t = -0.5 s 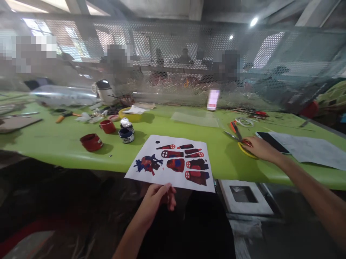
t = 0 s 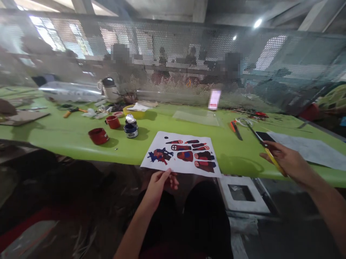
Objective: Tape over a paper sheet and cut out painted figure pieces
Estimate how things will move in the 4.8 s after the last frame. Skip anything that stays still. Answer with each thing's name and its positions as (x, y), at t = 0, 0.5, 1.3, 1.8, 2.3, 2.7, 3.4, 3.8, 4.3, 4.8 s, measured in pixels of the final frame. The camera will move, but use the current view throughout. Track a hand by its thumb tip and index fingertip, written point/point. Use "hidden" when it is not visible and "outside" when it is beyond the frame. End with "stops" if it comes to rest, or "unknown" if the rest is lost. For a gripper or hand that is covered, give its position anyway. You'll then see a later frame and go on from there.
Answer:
white paper sheet with painted figure pieces: (182, 153) (171, 155) (177, 157) (182, 152) (186, 155) (190, 157) stops
scissors with yellow and red handles: (241, 171) (240, 220) (216, 224) (206, 220) (211, 219) (210, 222) (207, 225) stops
left hand: (175, 169)/(177, 177) (169, 173)/(173, 182) (176, 183)/(168, 194) (177, 179)/(177, 190) (181, 181)/(177, 198) (179, 184)/(174, 198) (182, 183)/(182, 199) stops

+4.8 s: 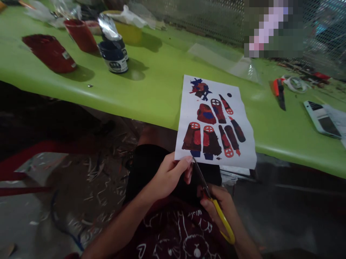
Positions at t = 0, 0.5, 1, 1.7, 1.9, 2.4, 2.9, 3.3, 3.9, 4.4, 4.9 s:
white paper sheet with painted figure pieces: (214, 121) (213, 121) (213, 123) (213, 121) (215, 121) (214, 123) (216, 123) (215, 123) (218, 129) (219, 131) (221, 132)
scissors with yellow and red handles: (211, 197) (210, 196) (210, 197) (226, 204) (226, 199) (220, 192) (216, 196) (215, 205) (221, 204) (214, 211) (210, 210)
left hand: (193, 155)/(188, 172) (192, 156)/(187, 172) (189, 153)/(184, 172) (189, 155)/(187, 163) (190, 157)/(189, 164) (191, 162)/(193, 165) (191, 162)/(192, 168) (192, 160)/(190, 171) (196, 162)/(191, 175) (197, 163)/(192, 177) (197, 165)/(193, 177)
right hand: (199, 198)/(200, 201) (199, 198)/(199, 202) (199, 199)/(200, 203) (214, 204)/(210, 201) (212, 196)/(204, 184) (206, 190)/(198, 172) (202, 194)/(198, 189) (203, 208)/(202, 201) (215, 210)/(207, 199) (207, 216)/(200, 204) (203, 213)/(197, 197)

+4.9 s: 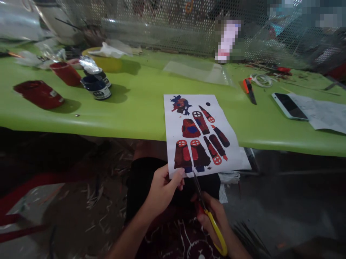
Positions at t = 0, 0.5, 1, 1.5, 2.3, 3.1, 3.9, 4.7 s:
white paper sheet with painted figure pieces: (199, 134) (195, 133) (193, 132) (192, 131) (187, 129) (185, 130) stops
scissors with yellow and red handles: (205, 209) (204, 206) (205, 205) (201, 204) (198, 201) (196, 198) (194, 193) (193, 189)
left hand: (183, 168)/(181, 180) (188, 170)/(184, 184) (189, 169)/(186, 184) (189, 169)/(184, 184) (181, 165)/(178, 173) (173, 157)/(170, 170) (172, 159)/(171, 169) (173, 161)/(175, 170)
right hand: (197, 214)/(193, 199) (196, 208)/(193, 199) (194, 203)/(193, 208) (192, 206)/(188, 206) (187, 199)/(190, 209) (186, 198)/(186, 202) (183, 193)/(185, 200) (180, 189)/(186, 197)

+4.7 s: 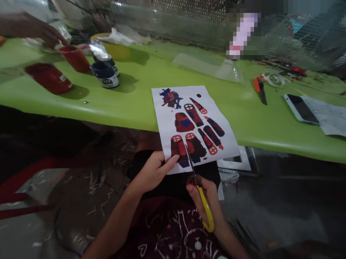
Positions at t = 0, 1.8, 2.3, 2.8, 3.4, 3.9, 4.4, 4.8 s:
white paper sheet with painted figure pieces: (191, 127) (188, 128) (189, 128) (190, 129) (187, 131) (182, 121) (187, 124) (185, 126)
scissors with yellow and red handles: (197, 183) (194, 175) (194, 175) (194, 175) (200, 180) (219, 194) (209, 200) (206, 194)
left hand: (179, 155)/(180, 164) (178, 158)/(174, 170) (178, 158)/(176, 171) (179, 160)/(174, 173) (169, 137)/(166, 141) (190, 141)/(188, 145) (200, 148)/(196, 162) (200, 150)/(195, 162)
right hand: (184, 183)/(189, 191) (181, 176)/(181, 179) (180, 179)/(180, 178) (180, 178)/(181, 179) (190, 181)/(189, 184) (219, 201)/(205, 195) (201, 203)/(199, 194) (199, 188)/(192, 190)

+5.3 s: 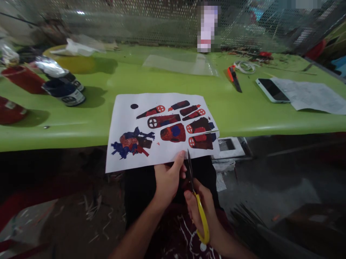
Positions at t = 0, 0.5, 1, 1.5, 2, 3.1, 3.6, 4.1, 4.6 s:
scissors with yellow and red handles: (195, 192) (196, 191) (196, 189) (196, 186) (194, 182) (191, 178) (191, 179) (191, 177) (218, 201)
left hand: (184, 150)/(182, 163) (184, 149)/(182, 162) (185, 149)/(187, 164) (184, 149)/(181, 168) (183, 149)/(180, 166) (182, 150)/(178, 169) (184, 152)/(177, 169) (181, 148)/(183, 149) (176, 139)/(174, 133)
right hand: (183, 189)/(181, 192) (184, 190)/(181, 186) (185, 183)/(185, 194) (184, 184)/(185, 189) (183, 179)/(183, 184) (180, 176)/(179, 180) (179, 175)/(180, 184) (180, 173)/(182, 184) (205, 186)/(209, 190)

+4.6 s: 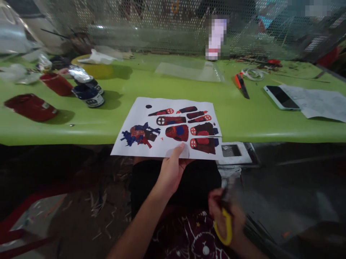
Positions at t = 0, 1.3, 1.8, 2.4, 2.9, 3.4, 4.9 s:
white paper sheet with painted figure pieces: (170, 127) (181, 127) (181, 129) (187, 131) (159, 94) stops
scissors with yellow and red handles: (223, 205) (243, 168) (237, 170) (233, 176) (235, 179) (247, 169) (225, 142)
small paper cutout with painted leg piece: hidden (204, 155) (202, 160) (204, 165) (200, 170) (203, 162) (170, 156)
left hand: (184, 141)/(182, 136) (182, 142)/(182, 143) (182, 146)/(181, 142) (185, 148)/(185, 141) (191, 147)/(194, 146) (197, 165)/(194, 171) (180, 157)/(180, 168)
right hand: (211, 189)/(214, 193) (215, 166)/(223, 161) (209, 172)/(216, 166) (207, 177)/(215, 171) (209, 181)/(217, 175) (217, 171)/(224, 164) (194, 148)/(202, 139)

